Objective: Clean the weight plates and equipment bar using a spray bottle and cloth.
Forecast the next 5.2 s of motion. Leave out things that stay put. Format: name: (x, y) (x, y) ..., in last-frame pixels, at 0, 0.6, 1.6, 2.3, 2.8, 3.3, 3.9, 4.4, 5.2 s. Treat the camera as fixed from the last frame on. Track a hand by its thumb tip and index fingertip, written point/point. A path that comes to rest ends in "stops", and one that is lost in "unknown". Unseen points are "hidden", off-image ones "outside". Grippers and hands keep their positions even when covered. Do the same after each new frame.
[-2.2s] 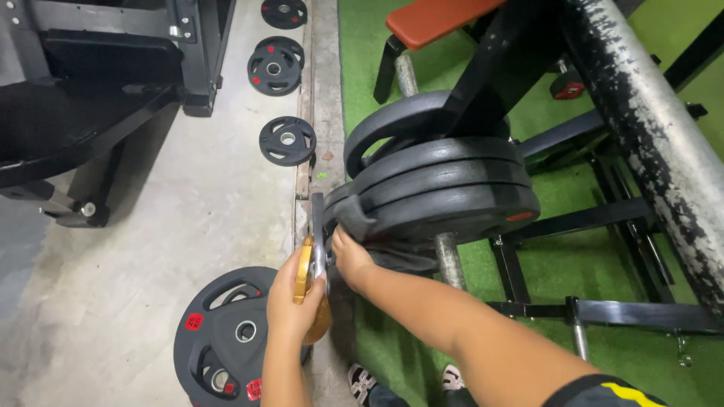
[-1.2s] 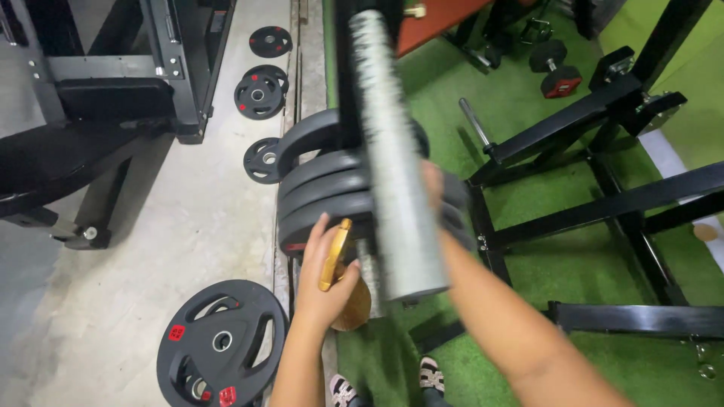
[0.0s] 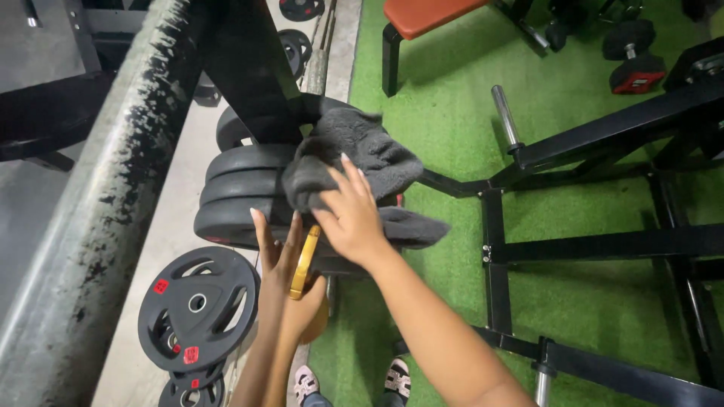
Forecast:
amber spray bottle with gold trigger: (309, 292) (311, 295) (275, 312) (137, 370) (172, 364) (232, 347) (207, 358) (175, 352) (168, 323)
dark gray cleaning cloth: (356, 167) (357, 278) (325, 179) (311, 223) (356, 263) (343, 297) (288, 280) (265, 328) (278, 283)
left hand: (314, 275)/(295, 215) (318, 284)/(300, 210) (289, 290)/(257, 217) (153, 346)/(146, 305) (193, 341)/(187, 302) (255, 325)/(251, 313) (226, 338)/(210, 306) (193, 333)/(184, 298) (191, 311)/(187, 277)
right hand: (322, 211)/(329, 201) (388, 234)/(366, 221) (310, 223)/(310, 202) (315, 235)/(333, 224) (384, 246)/(387, 233) (352, 277)/(372, 268) (274, 287)/(298, 254) (291, 281)/(331, 259) (257, 324)/(256, 311)

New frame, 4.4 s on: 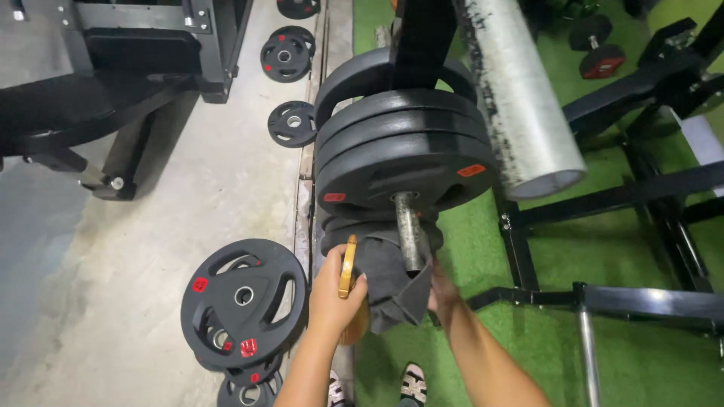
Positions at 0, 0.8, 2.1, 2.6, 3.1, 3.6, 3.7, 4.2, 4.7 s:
amber spray bottle with gold trigger: (351, 296) (328, 276) (309, 269) (302, 272) (298, 276) (278, 281) (274, 283) (270, 289) (267, 289)
dark gray cleaning cloth: (391, 283) (405, 236) (446, 222) (396, 200) (402, 200) (375, 199) (358, 202) (354, 220) (350, 160)
left hand: (364, 277)/(347, 247) (348, 262)/(340, 230) (326, 253)/(314, 223) (318, 255)/(309, 228) (314, 258)/(303, 229) (292, 264)/(279, 236) (287, 267)/(275, 239) (282, 272)/(263, 248) (277, 271)/(261, 249)
right hand: (414, 234)/(445, 212) (390, 276)/(386, 265) (451, 210)/(471, 194) (367, 229)/(380, 212) (382, 229)/(389, 203) (389, 182)/(403, 174) (369, 180)/(392, 185) (340, 238)/(339, 221) (319, 178)/(326, 172)

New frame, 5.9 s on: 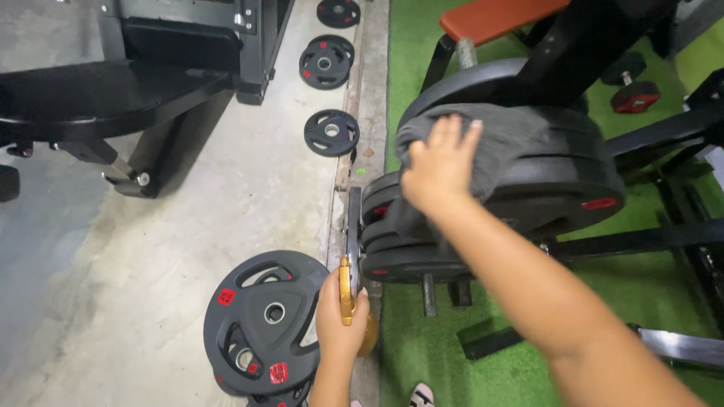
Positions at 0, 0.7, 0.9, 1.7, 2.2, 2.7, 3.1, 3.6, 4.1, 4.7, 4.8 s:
amber spray bottle with gold trigger: (354, 311) (350, 315) (362, 312) (375, 308) (395, 290) (409, 273) (392, 280) (389, 288) (384, 294) (449, 322) (483, 345)
dark gray cleaning cloth: (464, 153) (439, 260) (418, 247) (421, 272) (422, 256) (428, 288) (418, 250) (424, 247) (423, 260) (565, 277) (586, 282)
left hand: (363, 293)/(343, 268) (356, 295)/(338, 273) (370, 294)/(352, 271) (387, 294)/(377, 265) (405, 283)/(406, 256) (418, 268)/(411, 254) (406, 274)/(398, 250) (401, 281)/(395, 247) (394, 282)/(388, 250) (466, 309)/(459, 275) (501, 327)/(494, 293)
right hand: (411, 167)/(426, 142) (396, 257)/(395, 248) (404, 274)/(402, 267) (418, 275)/(424, 258) (427, 271)/(432, 260) (433, 278)/(456, 262) (406, 258)/(423, 245) (408, 258)/(427, 242) (409, 258)/(424, 245) (594, 273)/(633, 254) (592, 270)/(621, 249)

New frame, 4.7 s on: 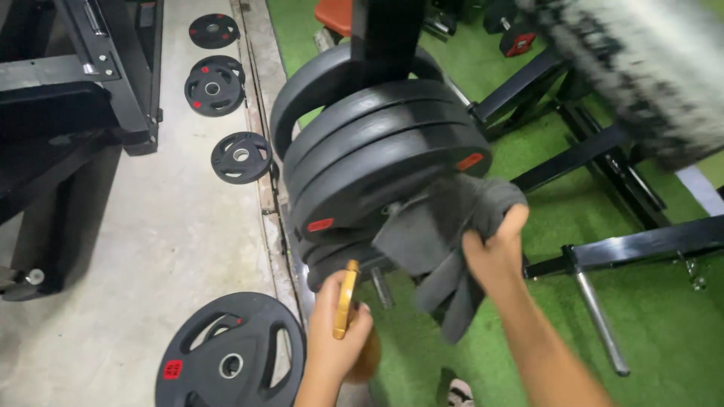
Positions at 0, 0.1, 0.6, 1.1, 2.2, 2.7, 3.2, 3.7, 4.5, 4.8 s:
amber spray bottle with gold trigger: (352, 328) (387, 339) (443, 311) (428, 310) (433, 316) (421, 341) (413, 367) (364, 369) (310, 309) (326, 289)
dark gray cleaning cloth: (452, 241) (480, 236) (457, 220) (465, 232) (423, 217) (437, 280) (436, 316) (433, 244) (376, 315) (397, 286)
left hand: (364, 308)/(351, 277) (400, 315)/(386, 283) (449, 289)/(428, 264) (431, 287)/(404, 265) (434, 297)/(410, 274) (417, 319)/(394, 300) (408, 345)/(383, 324) (365, 349)/(336, 330) (314, 299)/(311, 277) (333, 282)/(327, 274)
right hand: (474, 229)/(500, 200) (482, 223)/(498, 196) (442, 228)/(436, 220) (441, 229)/(439, 219) (431, 233)/(423, 217) (437, 202)/(405, 221) (440, 255)/(418, 269) (401, 291)/(405, 277) (384, 312)/(388, 283) (399, 295)/(405, 274)

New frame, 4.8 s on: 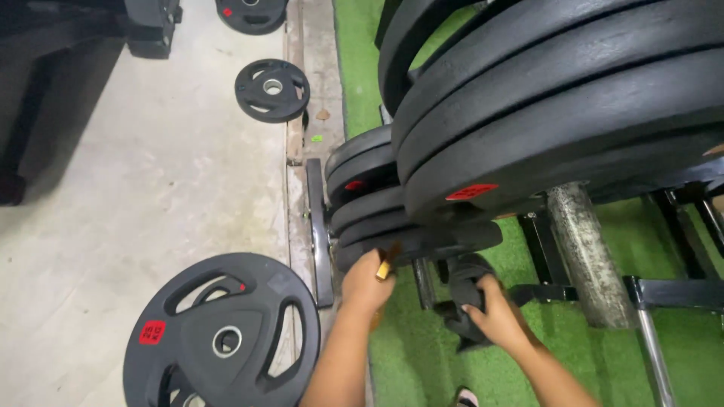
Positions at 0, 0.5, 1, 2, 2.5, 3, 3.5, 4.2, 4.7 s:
amber spray bottle with gold trigger: (379, 283) (383, 271) (343, 289) (326, 329) (343, 335) (345, 339) (313, 335) (349, 340) (402, 346)
dark gray cleaning cloth: (466, 296) (468, 251) (379, 227) (354, 227) (372, 230) (375, 219) (367, 196) (391, 210) (495, 240)
left hand: (391, 275)/(383, 262) (396, 266)/(387, 251) (351, 277)/(331, 246) (333, 312)/(314, 287) (349, 320)/(328, 295) (350, 322)/(328, 297) (319, 323)/(298, 299) (355, 327)/(334, 305) (405, 334)/(386, 306)
right hand: (467, 307)/(480, 283) (468, 259)/(492, 237) (346, 246)/(343, 232) (337, 262)/(335, 250) (371, 262)/(364, 250) (365, 242)/(356, 235) (351, 219)/(343, 203) (382, 234)/(367, 218) (504, 222)/(511, 208)

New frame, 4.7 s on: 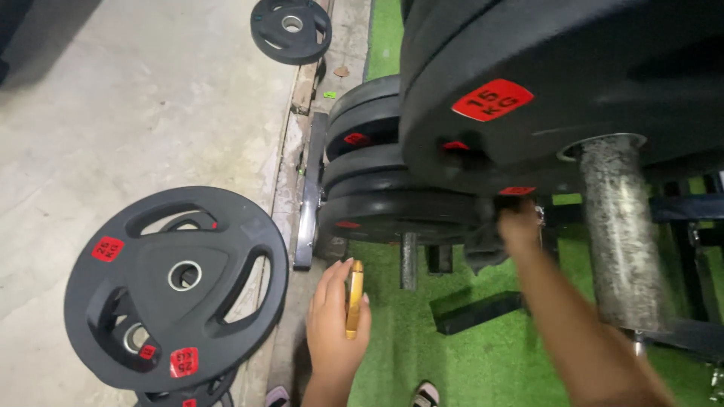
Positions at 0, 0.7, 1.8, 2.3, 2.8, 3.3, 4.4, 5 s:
amber spray bottle with gold trigger: (355, 311) (383, 323) (458, 249) (462, 250) (435, 248) (375, 291) (293, 334) (287, 315)
dark gray cleaning cloth: (492, 232) (466, 227) (477, 209) (488, 182) (452, 235) (473, 240) (355, 221) (333, 230)
left hand: (362, 299)/(346, 263) (386, 314)/(381, 274) (462, 231)/(469, 187) (464, 240)/(474, 186) (441, 250)/(440, 208) (379, 276)/(384, 227) (297, 321)/(271, 274) (290, 305)/(265, 270)
right hand: (507, 213)/(518, 200) (469, 229)/(471, 200) (456, 194)/(454, 187) (489, 192)/(496, 177) (457, 240)/(467, 233) (477, 238)/(462, 223) (364, 237)/(349, 220) (327, 248)/(321, 238)

